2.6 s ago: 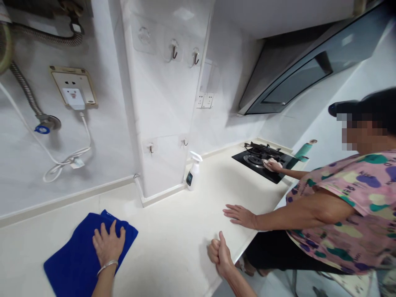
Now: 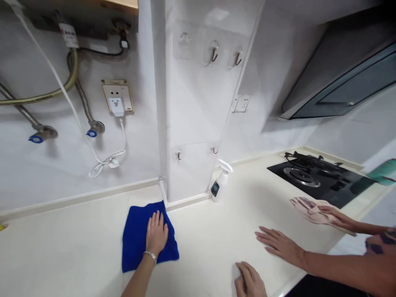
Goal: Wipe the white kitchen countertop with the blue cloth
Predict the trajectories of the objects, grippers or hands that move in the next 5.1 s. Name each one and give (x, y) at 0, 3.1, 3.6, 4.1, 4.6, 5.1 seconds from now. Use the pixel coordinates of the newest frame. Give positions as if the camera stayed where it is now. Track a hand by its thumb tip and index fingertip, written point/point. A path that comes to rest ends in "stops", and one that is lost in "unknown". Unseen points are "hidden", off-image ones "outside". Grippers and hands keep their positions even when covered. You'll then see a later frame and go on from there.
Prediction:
blue cloth: (148, 236) (146, 221) (199, 271) (210, 237) (162, 242) outside
left hand: (165, 225)/(162, 214) (160, 214)/(158, 205) (224, 286)/(221, 257) (230, 240)/(227, 223) (173, 230)/(171, 218) (136, 294)/(122, 283)

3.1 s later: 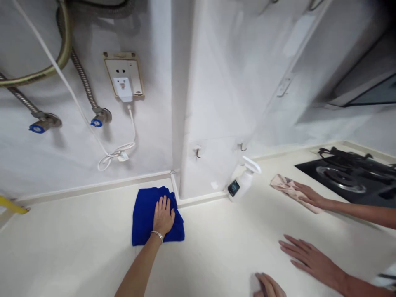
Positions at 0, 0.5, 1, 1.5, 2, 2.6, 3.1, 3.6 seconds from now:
blue cloth: (157, 216) (214, 277) (227, 240) (174, 240) outside (249, 294) (232, 296) outside
left hand: (172, 210)/(169, 199) outside/(239, 266) (249, 247)/(246, 227) (185, 228)/(183, 215) (148, 294)/(133, 279) outside/(272, 280) outside outside

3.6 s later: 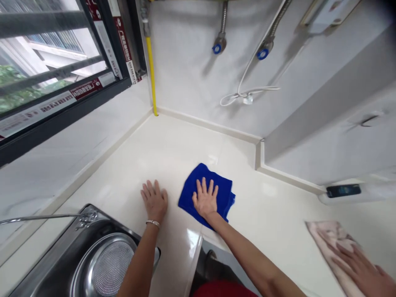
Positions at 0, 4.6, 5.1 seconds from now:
blue cloth: (206, 196) hidden (259, 222)

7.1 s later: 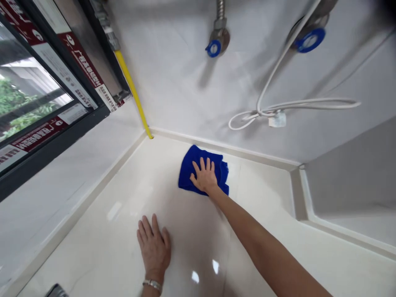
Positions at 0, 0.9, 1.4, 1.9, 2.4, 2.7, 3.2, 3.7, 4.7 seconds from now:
blue cloth: (203, 172) (217, 277) (227, 287) (202, 285) (173, 295) outside (91, 282) (69, 263) outside
left hand: (163, 231)/(154, 216) (163, 231)/(153, 219) (197, 278)/(188, 252) (168, 288)/(166, 266) (192, 290)/(186, 264) outside/(188, 294) (105, 272)/(94, 261) (84, 246)/(67, 245) outside
right hand: (191, 175)/(193, 162) (209, 284)/(193, 264) outside outside outside outside unknown

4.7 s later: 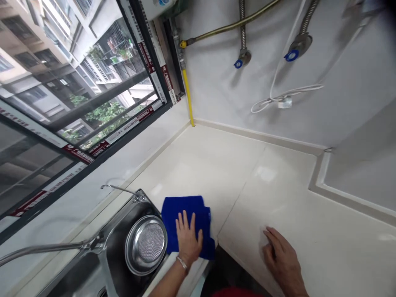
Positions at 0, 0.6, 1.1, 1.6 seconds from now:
blue cloth: (187, 226) (184, 261) outside outside
left hand: (198, 230)/(194, 213) (200, 285)/(196, 259) outside outside

